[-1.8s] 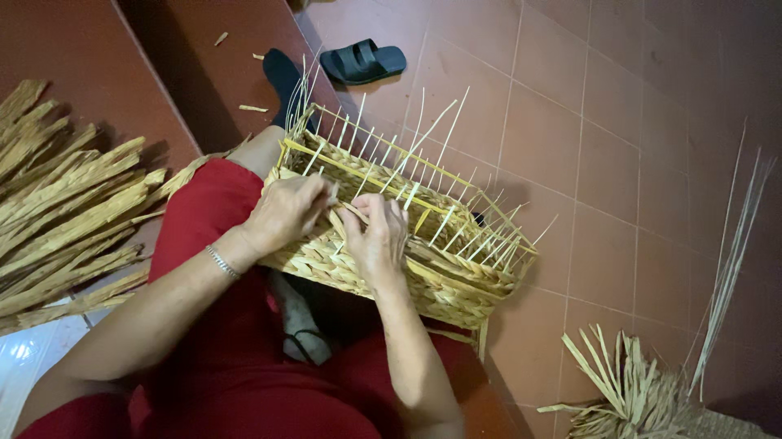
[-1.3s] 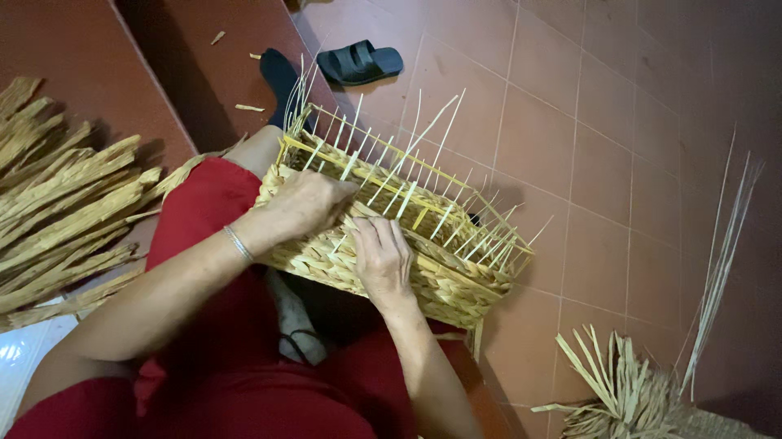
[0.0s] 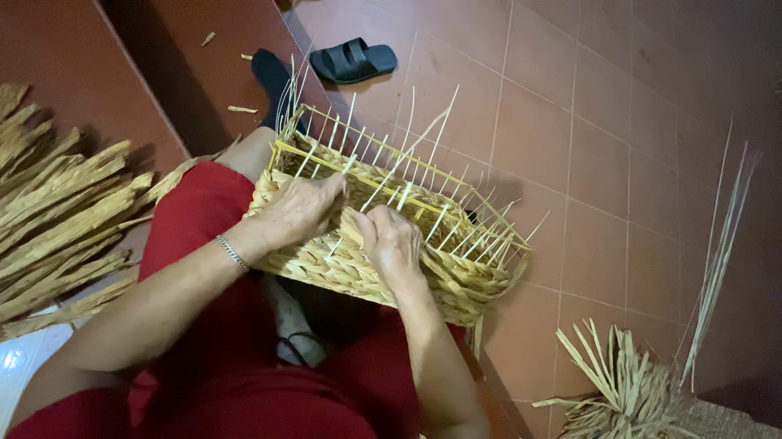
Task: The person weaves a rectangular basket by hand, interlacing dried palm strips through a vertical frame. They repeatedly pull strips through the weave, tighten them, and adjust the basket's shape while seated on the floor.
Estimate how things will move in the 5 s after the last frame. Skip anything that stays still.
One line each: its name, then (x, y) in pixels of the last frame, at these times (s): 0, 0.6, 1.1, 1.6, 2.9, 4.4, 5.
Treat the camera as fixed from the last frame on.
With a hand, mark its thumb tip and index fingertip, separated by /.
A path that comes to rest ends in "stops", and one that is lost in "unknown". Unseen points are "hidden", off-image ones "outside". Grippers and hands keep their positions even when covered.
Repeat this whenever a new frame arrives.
dried palm weaving strips: (422, 259) (374, 232) (375, 224) (379, 214) (375, 249) (386, 240) (386, 229)
left hand: (334, 212)/(338, 192) (357, 206)/(354, 203) (345, 220)/(370, 198) (360, 229)/(368, 196) (354, 220)/(359, 206) (370, 247)/(371, 230) (373, 233)/(365, 221)
right hand: (360, 216)/(372, 225) (374, 250)/(380, 239) (394, 232)/(389, 221) (393, 213)/(401, 218) (377, 215)/(387, 215) (409, 215)/(409, 208) (389, 214)/(402, 219)

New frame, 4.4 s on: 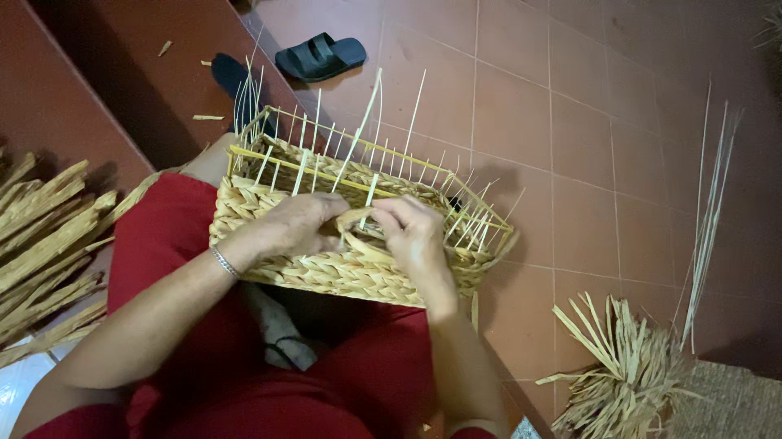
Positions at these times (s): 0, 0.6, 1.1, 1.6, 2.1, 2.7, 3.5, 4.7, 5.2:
dried palm weaving strips: (357, 239) (356, 228) (382, 238) (391, 238) (384, 239) (378, 235) (389, 249) (428, 252) (415, 179)
left hand: (341, 247)/(341, 230) (341, 233)/(331, 221) (352, 203)/(349, 188) (352, 210)/(357, 216) (347, 234)/(369, 207) (346, 238)/(371, 208) (367, 235)/(374, 212) (371, 246)/(385, 217) (377, 210)/(372, 195)
right hand: (377, 211)/(376, 204) (358, 212)/(372, 215) (404, 235)/(406, 242) (398, 259)/(408, 251) (393, 253)/(398, 247) (379, 246)/(384, 257) (390, 223)/(390, 226) (427, 270)/(426, 256) (415, 238)/(414, 227)

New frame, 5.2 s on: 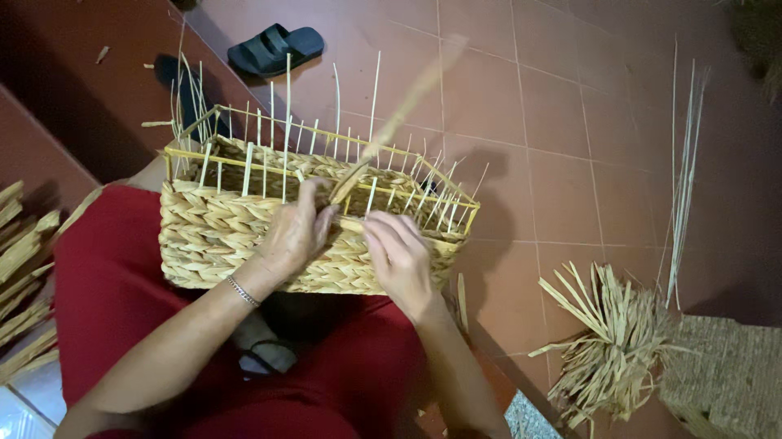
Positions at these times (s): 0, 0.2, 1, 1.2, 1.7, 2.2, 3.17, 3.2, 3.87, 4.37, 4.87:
dried palm weaving strips: (362, 168) (353, 178) (348, 220) (356, 196) (362, 197) (342, 194) (384, 239) (384, 239) (384, 239) (384, 239) (376, 245)
long dried palm strip: hidden hidden hidden hidden hidden hidden hidden hidden hidden (199, 296) (455, 317)
left hand: (331, 204)/(324, 190) (340, 207)/(332, 200) (313, 249)/(324, 222) (191, 217)/(187, 195) (173, 173)/(167, 166) (169, 128)/(162, 135) (1, 196)/outside outside outside (236, 293)/(241, 285) (299, 258)/(309, 228)
right hand: (366, 229)/(364, 218) (363, 210)/(356, 199) (362, 202)/(359, 192) (375, 206)/(371, 195) (356, 203)/(373, 199) (353, 222)/(355, 195) (516, 270)/(490, 252) (522, 273)/(496, 261) (542, 299)/(528, 296) (316, 293)/(309, 274) (548, 282)/(537, 265)

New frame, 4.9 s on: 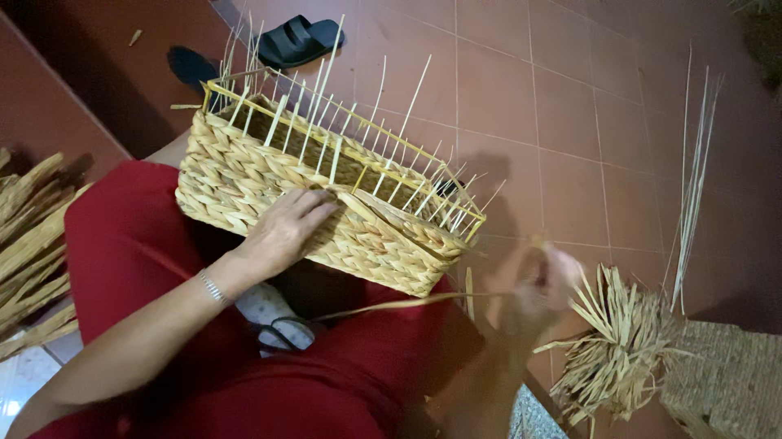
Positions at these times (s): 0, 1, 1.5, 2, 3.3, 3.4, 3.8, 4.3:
long dried palm strip: (470, 295) (377, 269) (396, 221) (397, 220) (383, 212) (382, 214) (420, 236) (444, 248)
left hand: (324, 234)/(335, 206) (333, 228)/(345, 209) (361, 217)/(372, 184) (372, 200)/(374, 191) (358, 226)/(359, 213) (365, 217)/(360, 204) (371, 189)/(373, 165) (362, 213)/(376, 183)
right hand: (562, 263)/(552, 248) (368, 201)/(370, 201) (396, 233)/(398, 223) (416, 218)/(423, 225) (389, 205)/(409, 214) (389, 213)/(408, 225) (437, 252)/(444, 263) (505, 276)/(524, 269)

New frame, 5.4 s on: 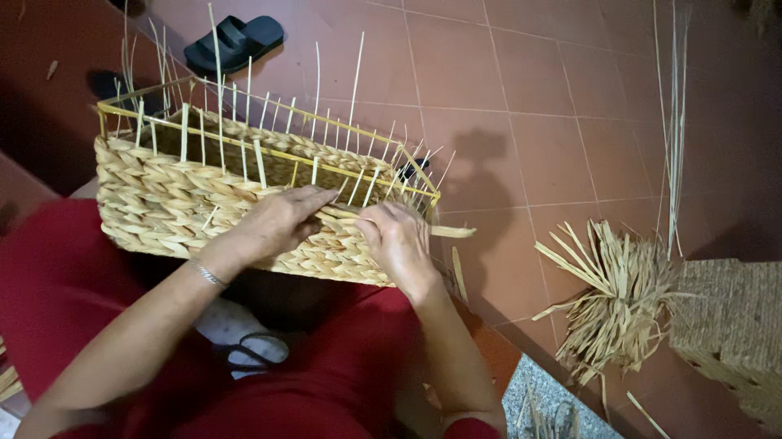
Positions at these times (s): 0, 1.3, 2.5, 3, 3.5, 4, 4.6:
long dried palm strip: (403, 226) (398, 230) (408, 227) (367, 213) (379, 228) (386, 226) (386, 226)
left hand: (318, 229)/(338, 190) (329, 199)/(321, 189) (337, 233)/(358, 214) (343, 222)/(342, 211) (346, 196)/(338, 178) outside (55, 283)/(39, 281)
right hand: (358, 220)/(363, 220) (347, 219)/(364, 224) (368, 218)/(373, 217) (365, 209)/(382, 210) (392, 226)/(402, 236) (443, 230)/(456, 217) (390, 247)/(391, 240)

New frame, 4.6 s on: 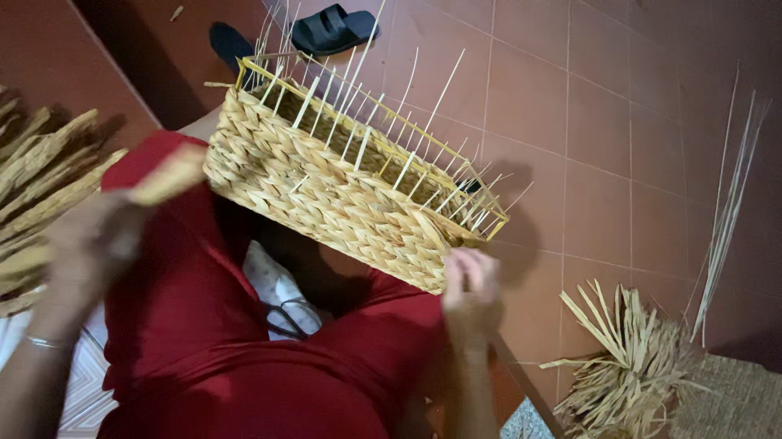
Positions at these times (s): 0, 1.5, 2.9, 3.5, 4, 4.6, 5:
wide dried palm strip: (104, 219) (393, 318) (472, 237) (492, 262) (489, 277) (474, 243) (503, 263)
left hand: (147, 212)/(135, 205) (398, 330)/(379, 347) (414, 212)/(418, 203) (403, 241)/(406, 230) (420, 205)/(417, 192) (423, 209)/(425, 211) (417, 228)/(437, 217)
right hand: (449, 260)/(452, 254) (554, 245)/(539, 239) (474, 244)/(478, 239) (425, 219)/(435, 220) (427, 223)/(431, 222) (445, 246)/(450, 241) (453, 223)/(450, 220)

